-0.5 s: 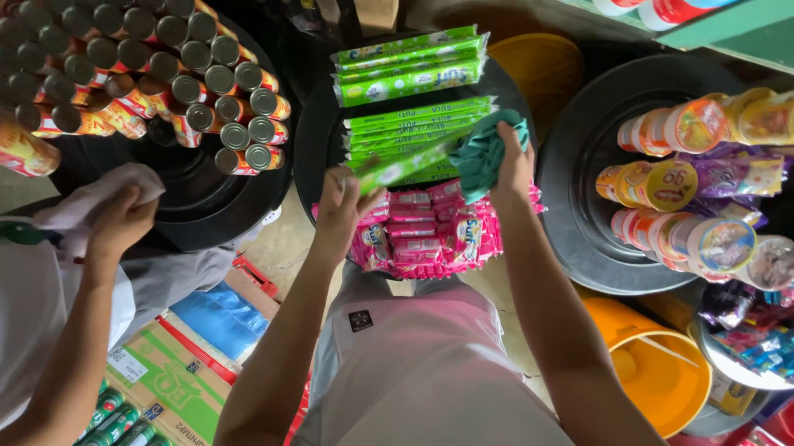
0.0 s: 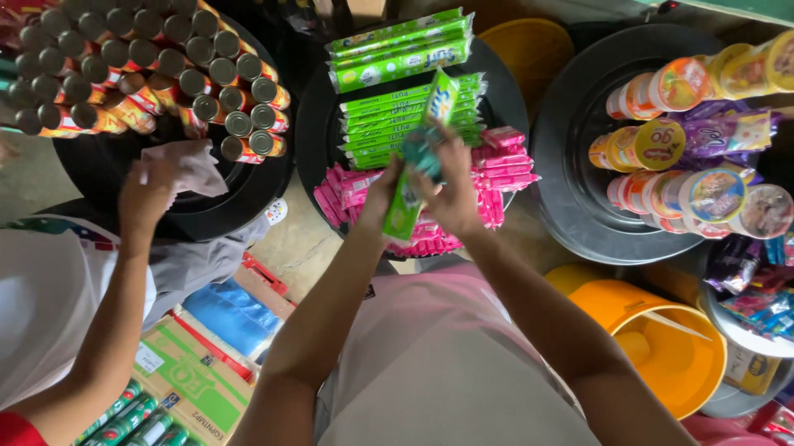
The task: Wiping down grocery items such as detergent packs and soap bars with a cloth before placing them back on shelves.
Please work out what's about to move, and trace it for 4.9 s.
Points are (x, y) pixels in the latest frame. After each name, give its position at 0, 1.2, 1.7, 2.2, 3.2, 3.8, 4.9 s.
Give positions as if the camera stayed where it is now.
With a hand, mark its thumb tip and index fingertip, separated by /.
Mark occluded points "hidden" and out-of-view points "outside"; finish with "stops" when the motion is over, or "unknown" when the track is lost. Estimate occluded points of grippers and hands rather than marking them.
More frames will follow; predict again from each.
long green Surf detergent bar: (419, 155) (458, 154) (443, 139) (475, 149) (462, 162) (451, 161) (372, 153)
teal cleaning cloth: (423, 152) (506, 96) (498, 69) (517, 33) (530, 72) (507, 78) (422, 147)
left hand: (395, 159)/(425, 154) (394, 134)/(460, 134) (372, 108)/(444, 103) (449, 168)/(480, 118) (436, 142)/(475, 130) (431, 107)/(476, 90) (365, 135)/(373, 116)
right hand: (412, 173)/(416, 140) (449, 122)/(459, 85) (449, 68)/(460, 30) (492, 37)/outside (489, 98)/(496, 60) (460, 113)/(464, 69) (435, 125)/(434, 114)

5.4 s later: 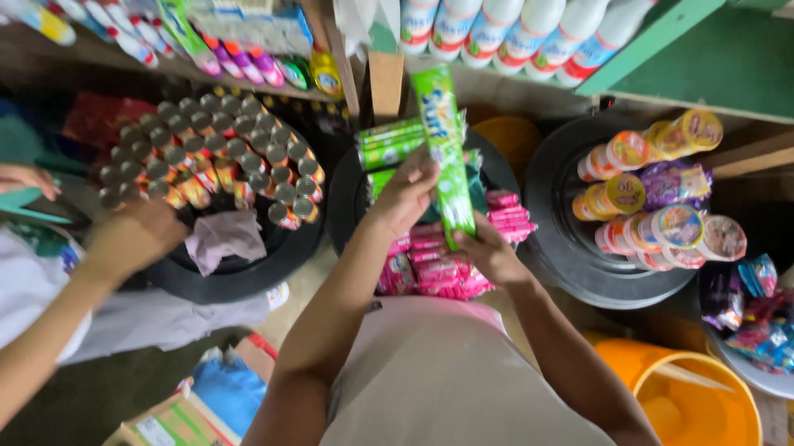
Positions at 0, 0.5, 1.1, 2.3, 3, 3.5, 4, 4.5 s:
long green Surf detergent bar: (444, 155) outside outside hidden hidden hidden hidden hidden
left hand: (434, 164)/(442, 135) outside outside outside outside outside (394, 161)/(398, 148) (381, 193)/(383, 175)
right hand: (456, 233)/(446, 212) (529, 195)/(578, 53) unknown

